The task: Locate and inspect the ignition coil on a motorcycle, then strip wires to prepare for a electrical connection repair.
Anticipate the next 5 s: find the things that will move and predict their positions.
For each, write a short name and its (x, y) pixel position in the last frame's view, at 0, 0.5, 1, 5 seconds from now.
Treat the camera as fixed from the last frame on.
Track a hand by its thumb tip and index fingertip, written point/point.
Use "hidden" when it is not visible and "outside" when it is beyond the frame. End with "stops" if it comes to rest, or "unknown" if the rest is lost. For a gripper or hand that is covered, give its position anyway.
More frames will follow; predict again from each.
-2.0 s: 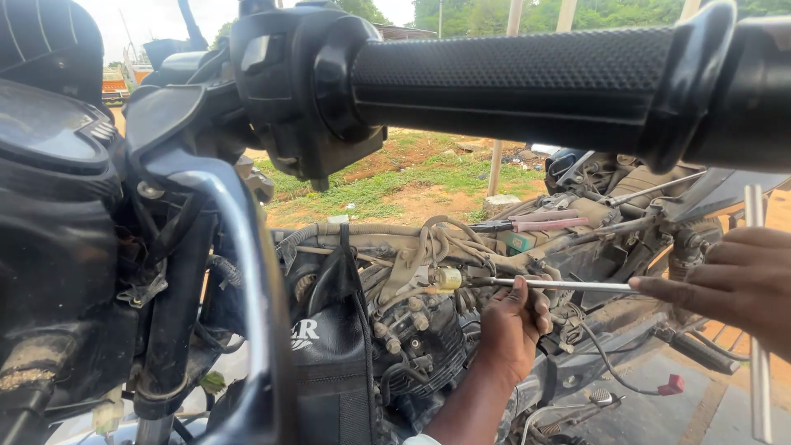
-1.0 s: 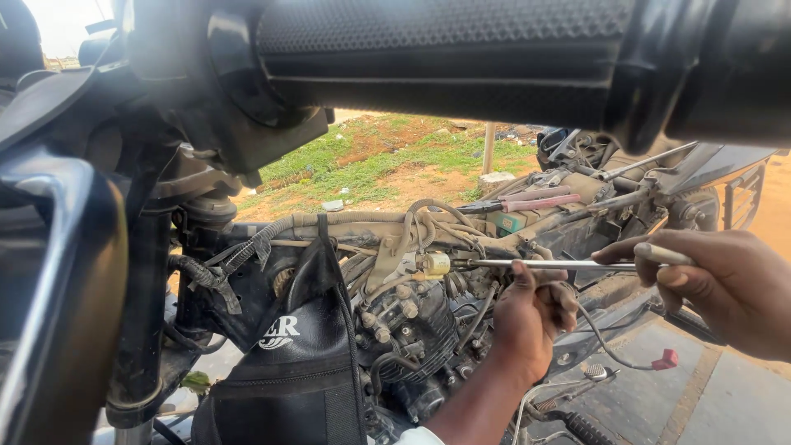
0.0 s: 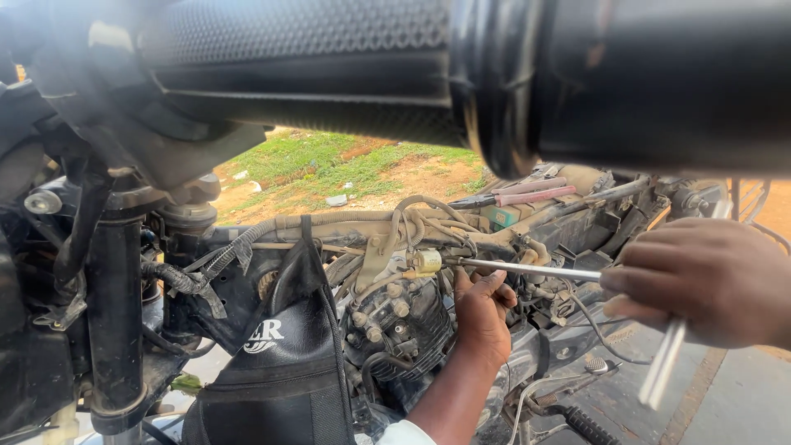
steel T-handle socket wrench: (578, 274) (576, 254) (569, 264) hidden
left hand: (500, 273)/(482, 252) (492, 269)/(476, 252) (480, 259)/(484, 254) (402, 337)/(399, 321)
right hand: (613, 311)/(612, 284) (613, 215)/(601, 242) (623, 284)/(619, 258) (645, 392)/(641, 383)

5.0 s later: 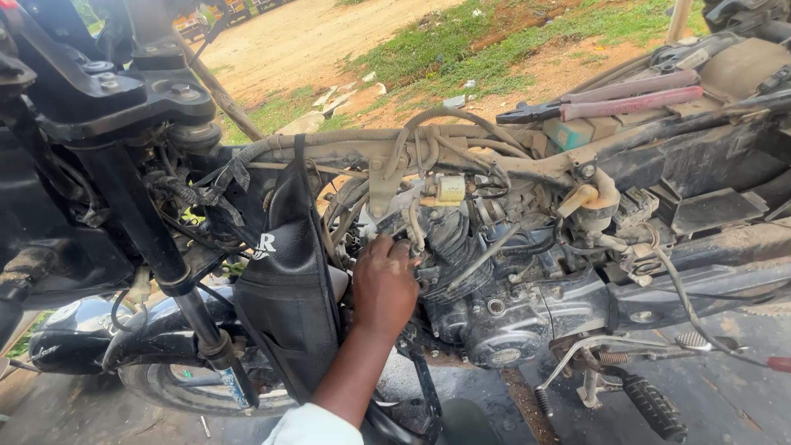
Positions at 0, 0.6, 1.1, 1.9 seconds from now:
left hand: (406, 264)/(406, 248) (381, 246)/(377, 235) (376, 244)/(386, 247) (364, 233)/(344, 214)
right hand: (742, 390)/(743, 377) outside/(615, 444) (401, 236)/(375, 195) (389, 226)/(386, 218)

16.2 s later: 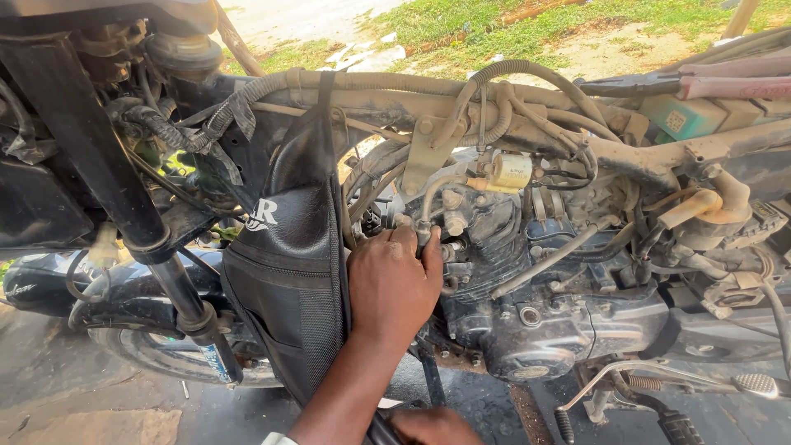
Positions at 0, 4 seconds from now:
left hand: (435, 234)/(413, 254) (452, 229)/(430, 233)
right hand: (415, 444)/(420, 421) (385, 410)/(377, 391)

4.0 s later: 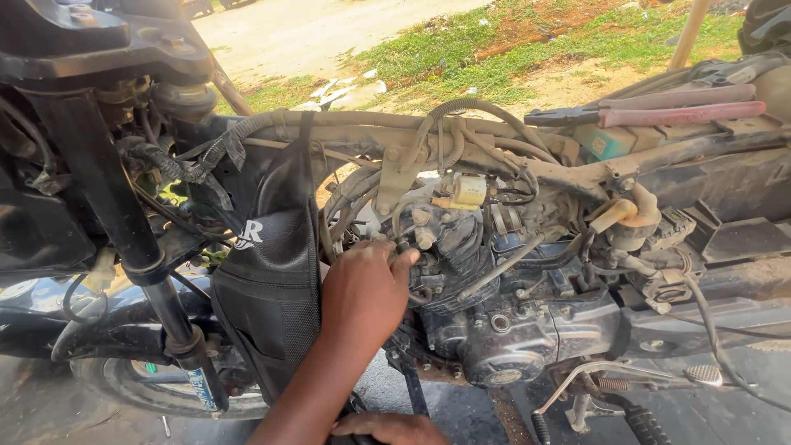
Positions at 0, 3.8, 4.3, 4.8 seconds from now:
right hand: (371, 434)/(363, 418) outside unknown

